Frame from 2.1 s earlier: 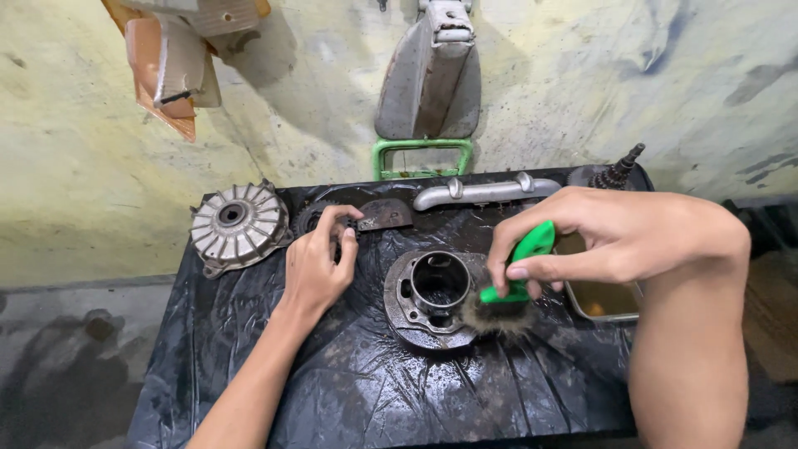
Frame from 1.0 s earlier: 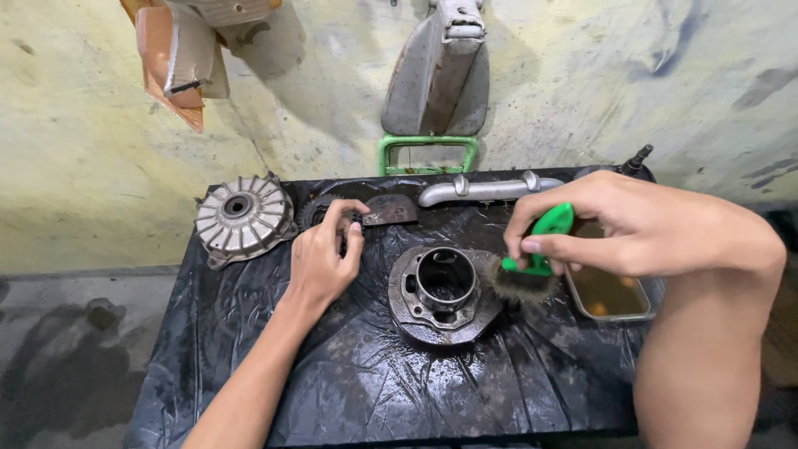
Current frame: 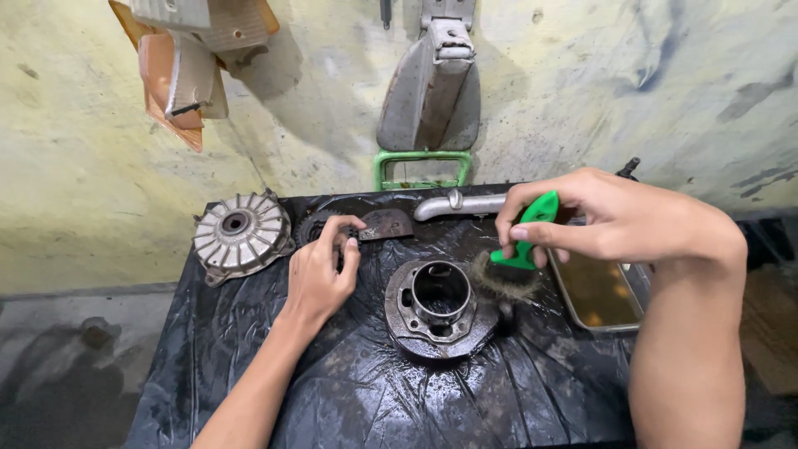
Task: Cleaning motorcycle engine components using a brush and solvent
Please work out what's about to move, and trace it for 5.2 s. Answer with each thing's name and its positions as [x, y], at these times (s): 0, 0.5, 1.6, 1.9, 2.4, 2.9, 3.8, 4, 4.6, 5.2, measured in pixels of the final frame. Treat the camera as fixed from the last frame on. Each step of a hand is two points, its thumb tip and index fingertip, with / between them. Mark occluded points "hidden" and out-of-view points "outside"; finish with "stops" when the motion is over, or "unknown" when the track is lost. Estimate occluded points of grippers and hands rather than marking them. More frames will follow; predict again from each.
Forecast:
green-handled paintbrush: [519, 249] [517, 238] [492, 218] [495, 220] [500, 227] [489, 219] [410, 262] [426, 304] [413, 312] [433, 330]
right hand: [515, 236]/[504, 250] [508, 217]/[496, 227] [491, 182]/[490, 189] [487, 185]/[490, 192] [498, 187]/[495, 199] [478, 184]/[479, 192] [412, 258]/[402, 252] [433, 297]/[428, 292] [432, 316]/[423, 309] [432, 341]/[432, 335]

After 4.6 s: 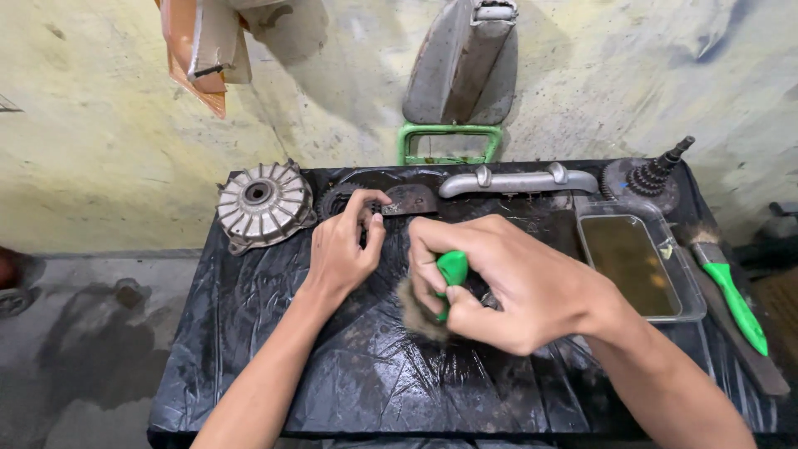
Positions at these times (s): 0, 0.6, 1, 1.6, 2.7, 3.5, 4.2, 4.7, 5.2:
green-handled paintbrush: [441, 294] [461, 314] [468, 325] [541, 368] [483, 390] [463, 383] [489, 397] [478, 389] [469, 383]
right hand: [462, 300]/[453, 292] [460, 326]/[460, 319] [476, 342]/[475, 332] [561, 371]/[564, 352] [489, 423]/[517, 420] [473, 414]/[500, 417] [495, 423]/[517, 426] [494, 420]/[514, 415] [479, 409]/[502, 417]

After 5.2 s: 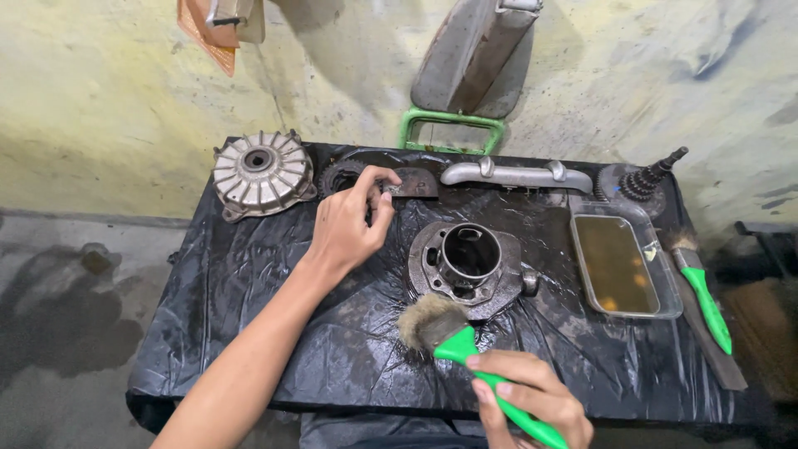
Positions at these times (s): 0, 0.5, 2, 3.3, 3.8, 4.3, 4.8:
green-handled paintbrush: [473, 358] [550, 343] [587, 311] [592, 319] [577, 323] [602, 316] [597, 320]
right hand: [480, 384]/[505, 391] [581, 354]/[610, 362] [630, 309]/[651, 305] [627, 318]/[662, 319] [609, 318]/[642, 317] [638, 312]/[679, 324] [638, 317]/[677, 318]

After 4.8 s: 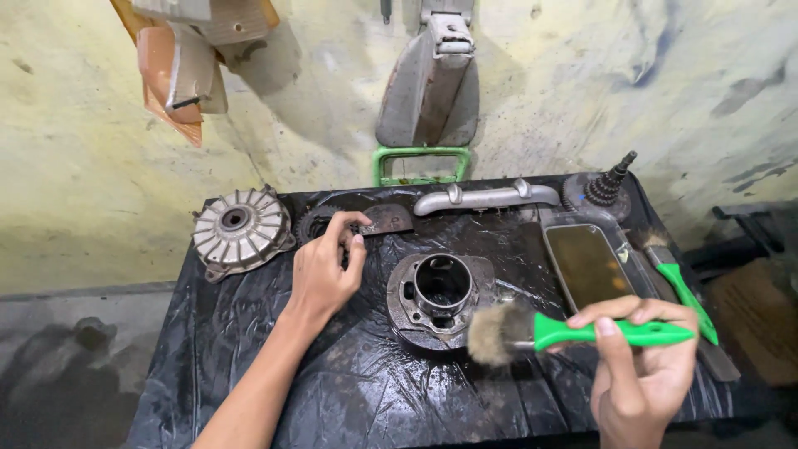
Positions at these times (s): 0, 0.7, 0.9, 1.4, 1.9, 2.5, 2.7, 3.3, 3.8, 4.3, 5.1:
green-handled paintbrush: [567, 332] [565, 275] [541, 285] [512, 248] [504, 223] [512, 223] [511, 218] [509, 240] [512, 228] [454, 197] [375, 325]
left hand: [358, 240]/[365, 223] [356, 240]/[363, 222] [355, 239]/[363, 221] [357, 239]/[366, 222] [359, 239]/[367, 223] [359, 238]/[367, 224] [359, 239]/[368, 224] [358, 239]/[367, 224] [357, 239]/[366, 224] [350, 234]/[359, 219] [328, 229]/[339, 210]
right hand: [604, 323]/[638, 319] [593, 264]/[625, 239] [569, 269]/[577, 231] [516, 209]/[513, 188] [506, 184]/[498, 157] [518, 183]/[509, 160] [517, 182]/[513, 156] [506, 201]/[502, 182] [511, 190]/[514, 171] [460, 164]/[462, 138] [403, 321]/[366, 322]

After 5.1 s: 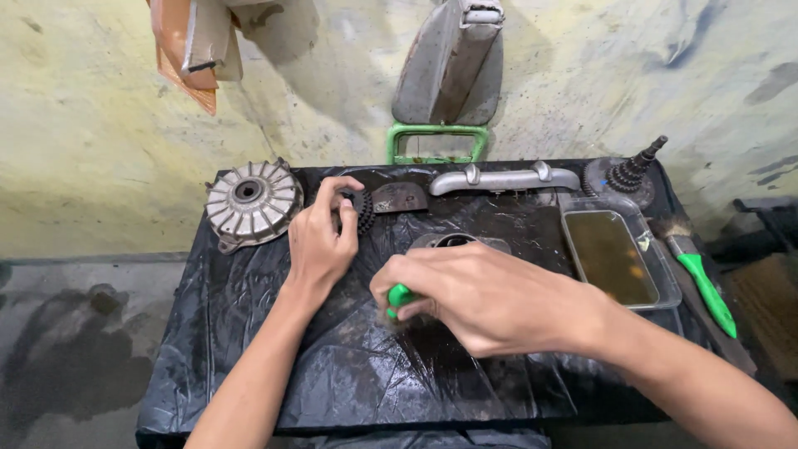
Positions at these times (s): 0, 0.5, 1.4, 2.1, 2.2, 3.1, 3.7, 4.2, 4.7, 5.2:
green-handled paintbrush: [397, 303] [426, 265] [546, 256] [543, 221] [535, 217] [433, 183] [407, 259] [438, 299] [555, 224] [559, 246]
right hand: [424, 300]/[388, 300] [412, 261]/[415, 241] [559, 222]/[565, 206] [554, 179]/[537, 157] [543, 173]/[529, 150] [417, 151]/[405, 131] [399, 277]/[398, 271] [440, 312]/[443, 311] [561, 203]/[587, 204] [571, 227]/[584, 206]

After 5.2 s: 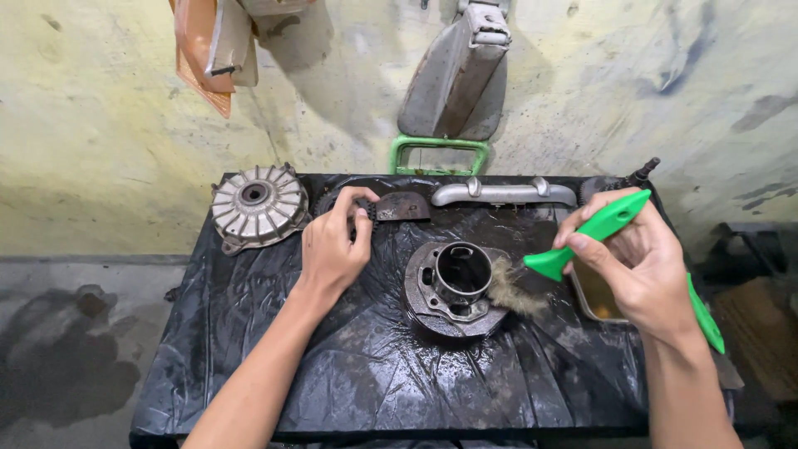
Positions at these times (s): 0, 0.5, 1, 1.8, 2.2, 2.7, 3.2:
green-handled paintbrush: [561, 256] [553, 264] [537, 235] [542, 228] [560, 234] [553, 260] [541, 272]
right hand: [573, 238]/[585, 219] [561, 241]/[566, 215] [535, 206]/[533, 180] [536, 198]/[541, 174] [565, 204]/[579, 182] [555, 230]/[567, 209] [542, 244]/[551, 223]

